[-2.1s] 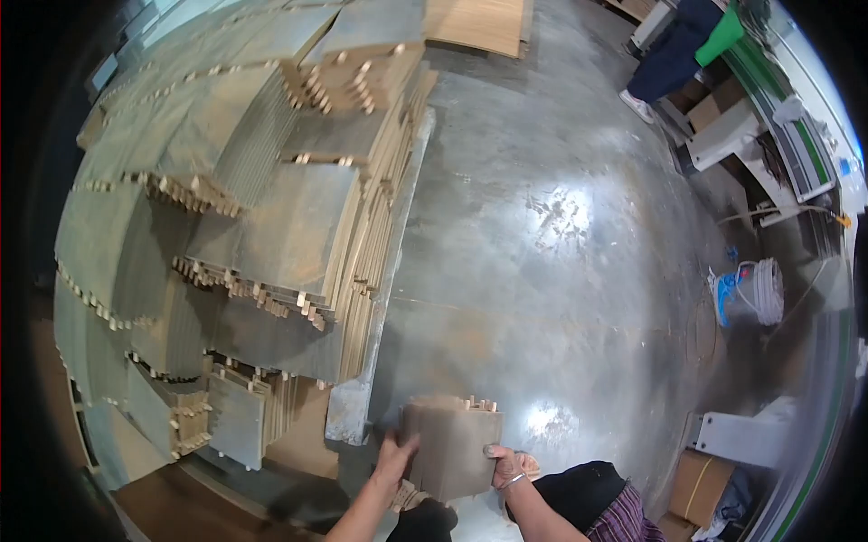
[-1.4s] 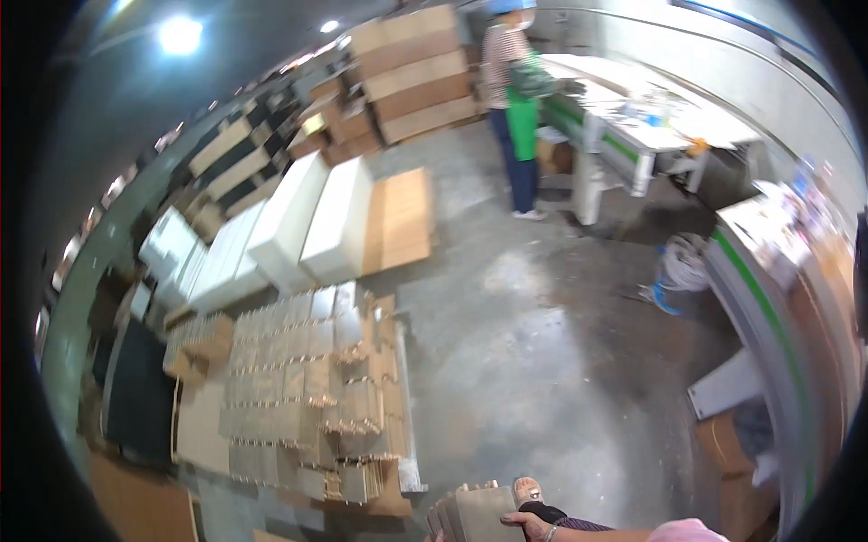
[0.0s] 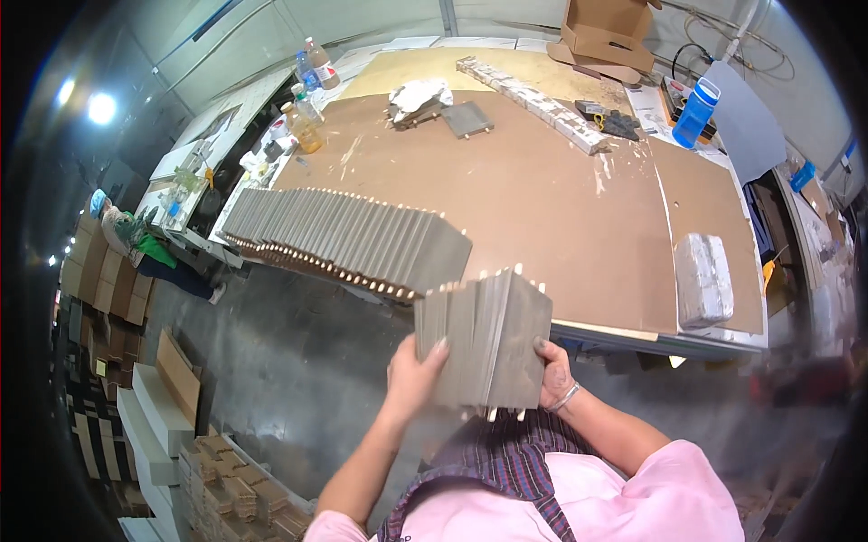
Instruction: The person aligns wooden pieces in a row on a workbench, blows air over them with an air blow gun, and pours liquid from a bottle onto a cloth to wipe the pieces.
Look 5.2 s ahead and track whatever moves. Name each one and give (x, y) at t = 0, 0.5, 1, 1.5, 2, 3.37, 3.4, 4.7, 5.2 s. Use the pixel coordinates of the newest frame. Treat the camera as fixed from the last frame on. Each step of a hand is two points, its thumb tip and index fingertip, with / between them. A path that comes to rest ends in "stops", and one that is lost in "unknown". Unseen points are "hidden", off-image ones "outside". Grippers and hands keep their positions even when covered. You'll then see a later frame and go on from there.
stack of grey doweled wooden panels: (483, 341) (490, 269) (504, 273) (510, 280) (495, 280) (486, 263) stops
long row of grey wooden panels: (339, 237) (339, 237) (339, 237) (339, 237) (348, 239) (337, 231) (339, 229) (315, 230) (334, 233)
left hand: (440, 343)/(433, 336) (469, 242)/(436, 252) (469, 278)/(445, 245) (434, 351)/(413, 330) (470, 327)/(469, 311) (431, 316)/(409, 293) (435, 312)/(415, 287) (264, 273)/(269, 277) (256, 242)/(258, 250)
right hand: (536, 339)/(505, 338) (525, 271)/(499, 272) (534, 269)/(526, 265) (566, 268)/(580, 249) (434, 229)/(432, 220) (411, 223)/(402, 209) (417, 217)/(406, 200) (308, 177)/(319, 171) (285, 206)/(288, 190)

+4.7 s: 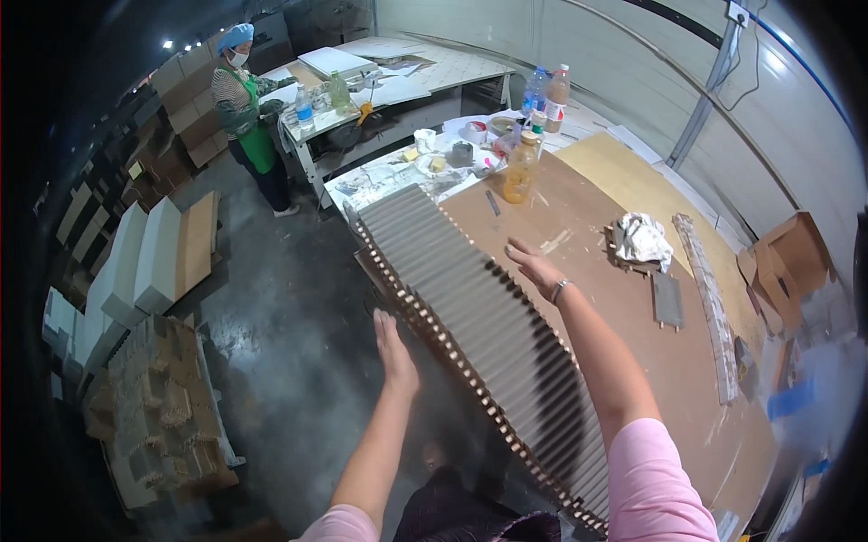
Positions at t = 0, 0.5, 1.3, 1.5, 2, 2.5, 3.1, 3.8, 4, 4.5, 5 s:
long row of grey wooden panels: (468, 305) (471, 305) (483, 329) (483, 329) (482, 359) (488, 362) (491, 369) (527, 396) (534, 406) (557, 419) (577, 435)
left hand: (383, 318)/(379, 311) (391, 264)/(382, 263) (420, 421)/(408, 406) (495, 504)/(487, 483) outside/(565, 515) (596, 532)/(573, 519) (547, 486)/(542, 466) (598, 535)/(551, 516) (603, 530)/(568, 510) (601, 528)/(574, 515) (568, 534)/(526, 514)
right hand: (506, 249)/(511, 239) (452, 249)/(460, 226) (589, 296)/(590, 281) (656, 355)/(648, 336) (643, 492)/(649, 437) (637, 492)/(639, 440) (610, 422)/(593, 398) (648, 477)/(636, 421) (639, 494)/(636, 441) (640, 490)/(639, 448) (669, 469)/(676, 425)

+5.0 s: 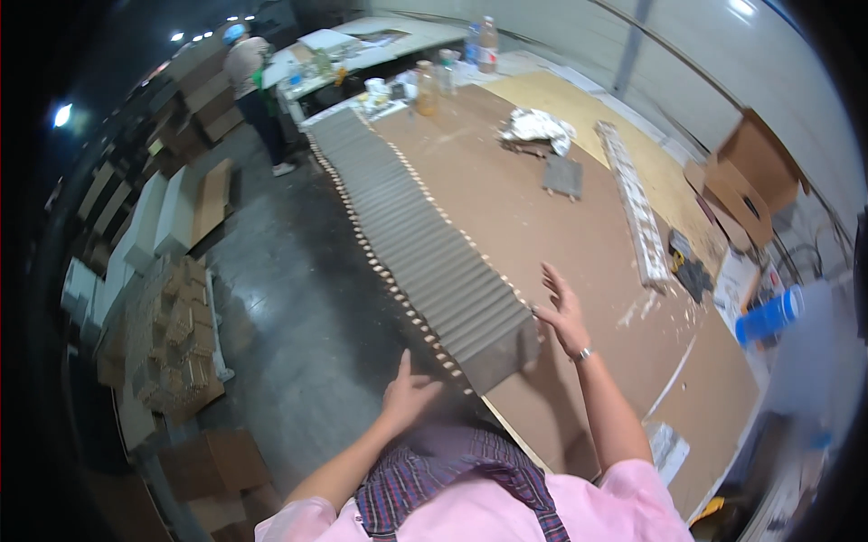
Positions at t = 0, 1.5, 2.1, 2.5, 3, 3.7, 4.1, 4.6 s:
stack of grey doweled wooden panels: hidden (171, 380) (171, 380) (171, 380) (175, 384) (170, 380) (172, 356) (175, 346)
left hand: (438, 385)/(402, 355) (249, 442)/(255, 449) (210, 412)/(216, 418) (192, 396)/(202, 407) (179, 389)/(187, 399) (176, 385)/(185, 389) (178, 364)/(188, 363) (176, 355)/(190, 355)
right hand: (534, 309)/(545, 266) (327, 330)/(330, 331) (189, 333)/(192, 332) (182, 359)/(187, 360) (179, 376)/(188, 375) (175, 368)/(188, 369) (181, 345)/(188, 350) (179, 337)/(191, 342)

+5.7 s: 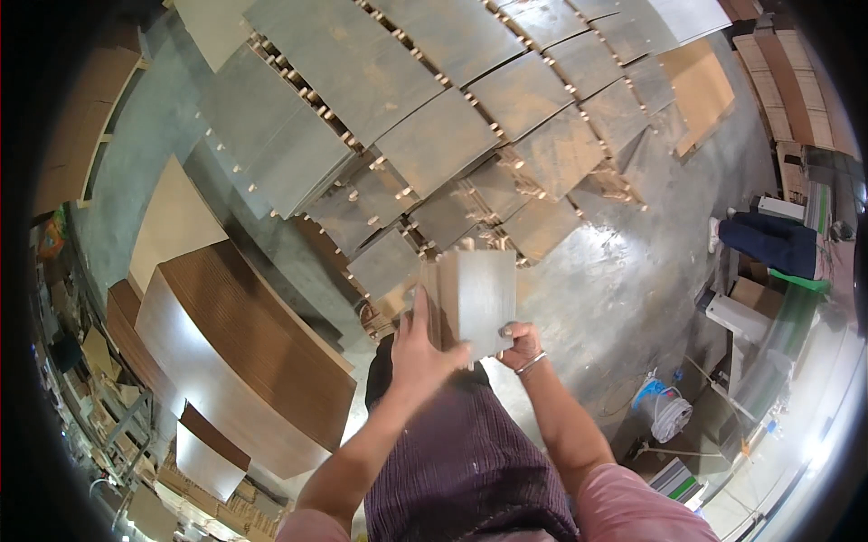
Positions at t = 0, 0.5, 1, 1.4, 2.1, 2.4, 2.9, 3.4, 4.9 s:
stack of grey doweled wooden panels: (471, 304) (593, 464) outside outside outside outside outside outside outside
left hand: (463, 347)/(415, 288) (565, 514)/(561, 477) outside/(516, 531) outside outside outside outside outside outside
right hand: (507, 329)/(478, 311) (552, 423)/(549, 383) (522, 533)/(510, 513) outside outside outside outside outside outside

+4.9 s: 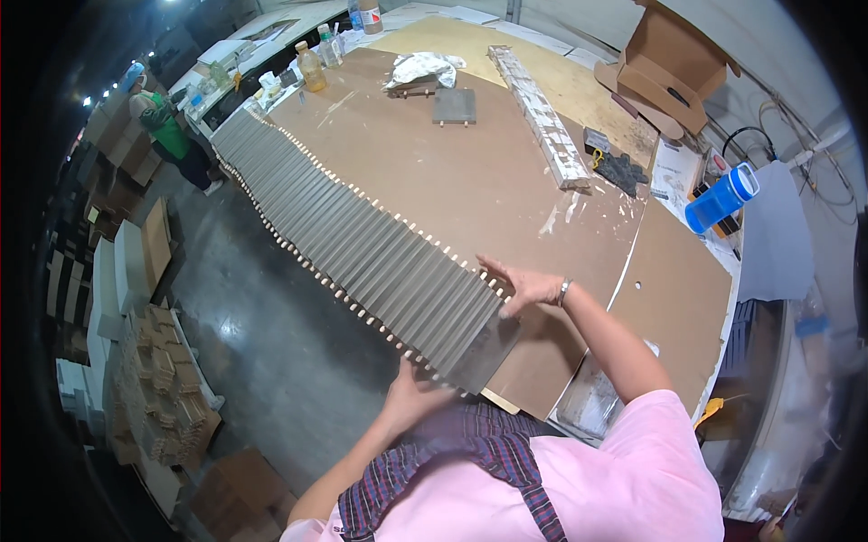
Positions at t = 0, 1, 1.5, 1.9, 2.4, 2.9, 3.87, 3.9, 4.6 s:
long row of grey wooden panels: (342, 244) (343, 240) (345, 237) (317, 214) (317, 214) (317, 214) hidden hidden hidden
stack of grey doweled wooden panels: (458, 325) (453, 333) (453, 331) (434, 333) hidden hidden hidden hidden hidden
left hand: (448, 390)/(426, 352) (454, 384)/(428, 362) (456, 371)/(436, 368) (379, 411)/(373, 402) (315, 462)/(315, 465) (274, 469)/(278, 472) (214, 453)/(219, 455) (211, 450)/(215, 453) (210, 437)/(213, 433)
right hand: (502, 321)/(480, 257) (489, 331)/(474, 261) (496, 326)/(472, 267) (509, 309)/(485, 269) (307, 403)/(302, 391) (342, 362)/(347, 363) (190, 385)/(193, 381) (192, 386)/(196, 380) (193, 414)/(199, 408)

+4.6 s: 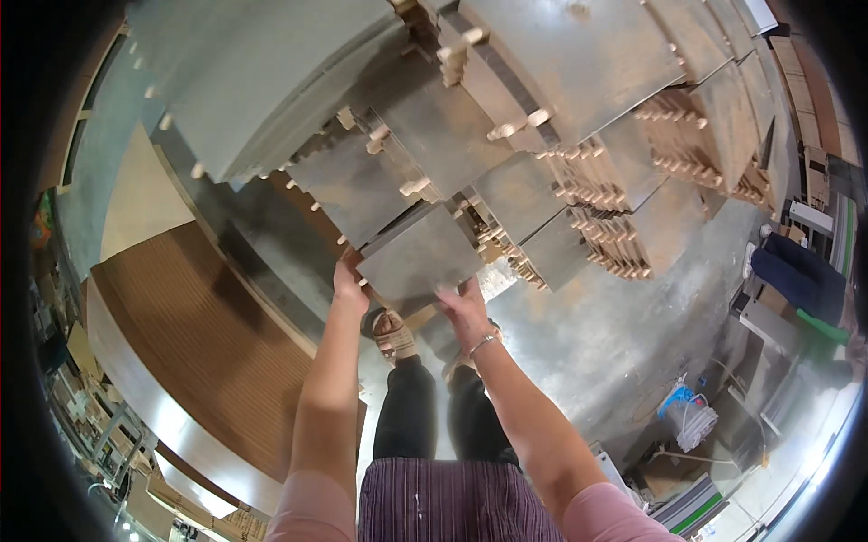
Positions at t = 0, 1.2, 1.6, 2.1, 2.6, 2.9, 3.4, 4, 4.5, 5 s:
stack of grey doweled wooden panels: (418, 257) (457, 329) (473, 334) (451, 285) (432, 260) (439, 253) stops
stack of grey doweled wooden panels: (722, 125) (722, 125) (722, 125) (722, 125) (722, 125) (722, 125) (722, 125) (725, 134) (739, 153) (719, 332)
left hand: (351, 250)/(364, 242) (411, 325)/(401, 313) (433, 335)/(429, 330) (399, 271)/(384, 253) (361, 263)/(369, 260) (352, 282)/(352, 278) (581, 252)/(562, 222) (633, 112)/(627, 136) (658, 130)/(639, 153) (635, 370)/(598, 288)
right hand: (435, 287)/(450, 264) (477, 335)/(462, 325) (498, 339)/(475, 331) (456, 318)/(454, 297) (414, 298)/(423, 273) (456, 297)/(477, 273) (702, 215)/(675, 203) (684, 161)/(661, 157) (705, 182)/(671, 164) (669, 363)/(650, 301)

